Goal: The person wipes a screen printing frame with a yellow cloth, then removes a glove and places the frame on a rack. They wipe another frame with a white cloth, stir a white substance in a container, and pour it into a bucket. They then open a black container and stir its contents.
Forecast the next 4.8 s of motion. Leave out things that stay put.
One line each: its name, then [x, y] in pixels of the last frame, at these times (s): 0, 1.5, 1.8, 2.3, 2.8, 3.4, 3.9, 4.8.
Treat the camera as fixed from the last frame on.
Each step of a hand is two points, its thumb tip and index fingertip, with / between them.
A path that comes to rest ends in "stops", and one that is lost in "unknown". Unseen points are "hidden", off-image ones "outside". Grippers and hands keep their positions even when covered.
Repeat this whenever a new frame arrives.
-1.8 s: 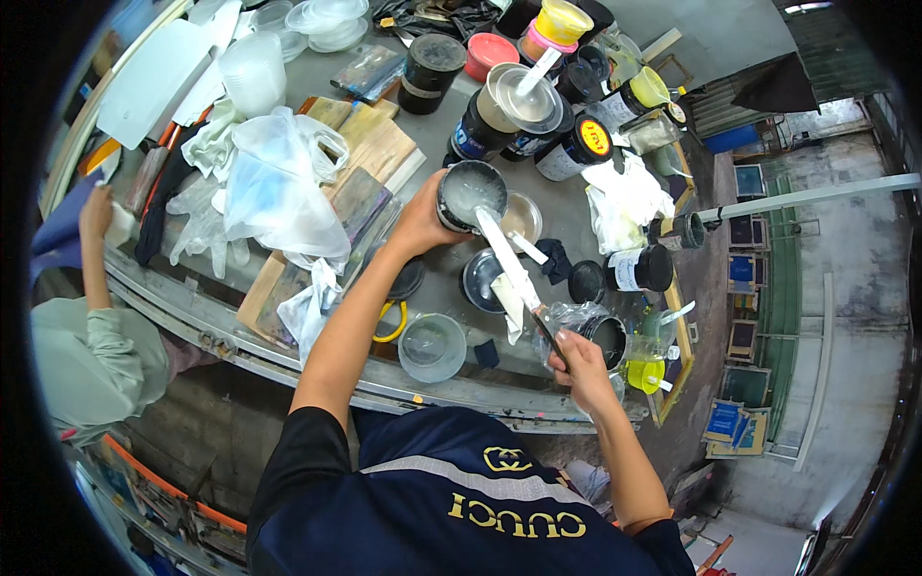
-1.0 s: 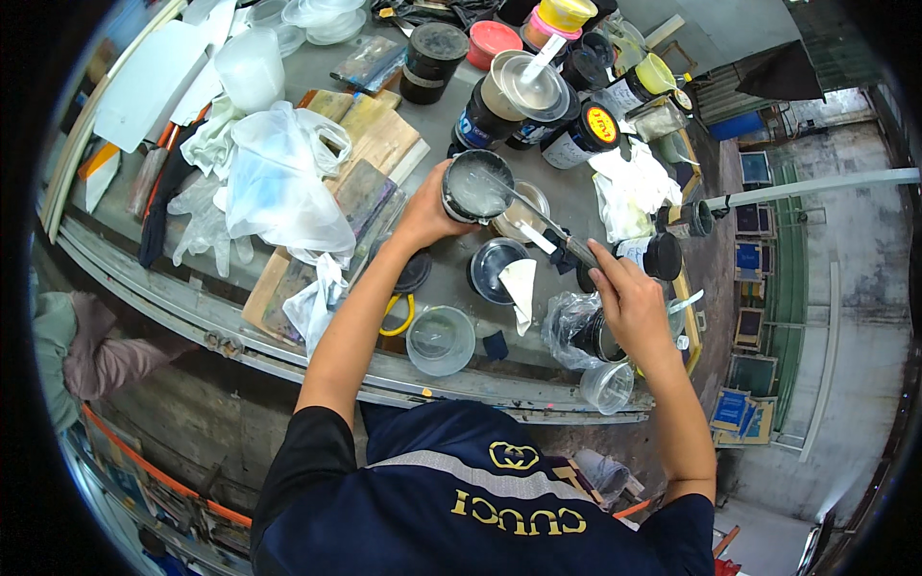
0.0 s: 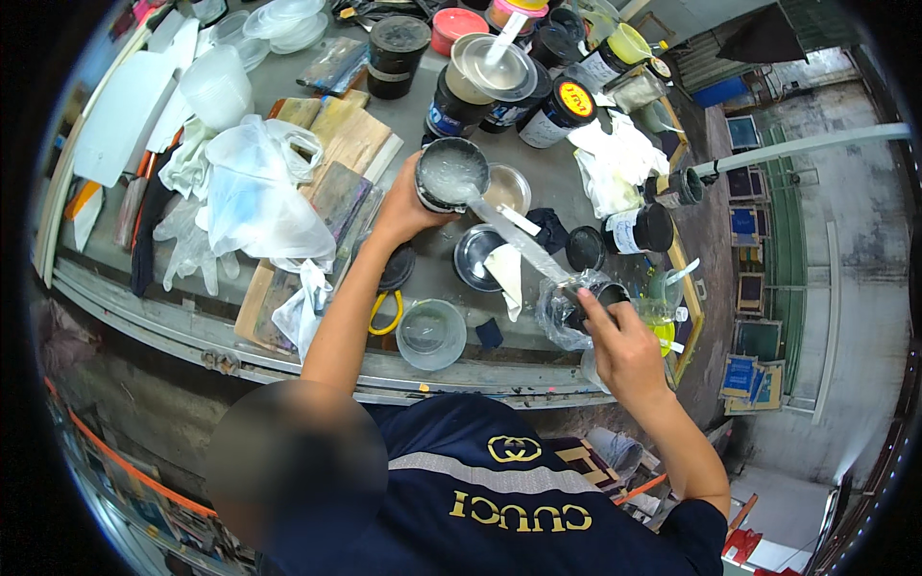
black ink tub with white label: [451, 176] [455, 178] [453, 165] [502, 213] [489, 191] [481, 186] [519, 233] [514, 239]
long metal spatula with dark handle: [545, 264] [558, 283] [554, 221] [557, 212] [560, 245] [611, 232] [575, 245] [552, 244]
left hand: [456, 218]/[430, 152] [458, 219]/[427, 150] [469, 210]/[424, 143] [507, 265]/[470, 173] [501, 242]/[458, 151] [491, 243]/[445, 150] [518, 285]/[492, 185] [516, 293]/[480, 197]
right hand: [595, 327]/[582, 289] [579, 344]/[558, 329] [572, 293]/[544, 291] [579, 285]/[547, 271] [592, 325]/[572, 308] [637, 316]/[596, 331] [620, 323]/[581, 349] [585, 333]/[572, 330]

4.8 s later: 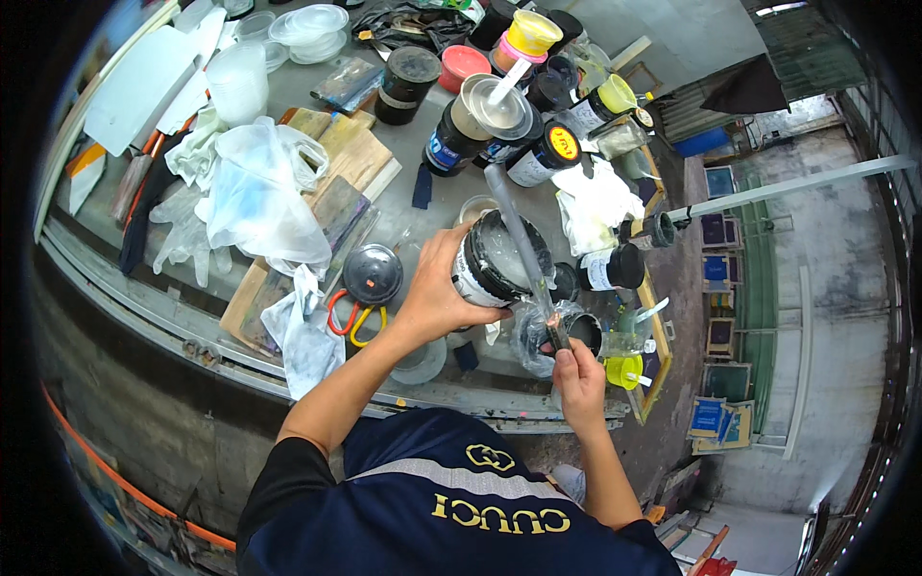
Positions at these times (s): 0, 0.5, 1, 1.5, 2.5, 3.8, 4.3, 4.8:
black ink tub with white label: [501, 261] [461, 222] [490, 258] [460, 224] [441, 215] [442, 216] [498, 274] [457, 223]
long metal spatula with dark handle: [533, 269] [547, 316] [565, 269] [560, 309] [553, 302] [548, 300] [542, 282] [551, 309]
left hand: [499, 311]/[474, 221] [471, 274]/[433, 189] [489, 311]/[460, 223] [473, 278]/[434, 196] [463, 271]/[420, 195] [459, 270]/[416, 196] [504, 326]/[475, 242] [472, 277]/[436, 204]
right hand: [560, 350]/[548, 349] [585, 388]/[578, 385] [582, 350]/[592, 327] [586, 384]/[598, 359] [595, 389]/[603, 359] [563, 376]/[556, 354] [558, 367]/[571, 338] [577, 394]/[586, 368]

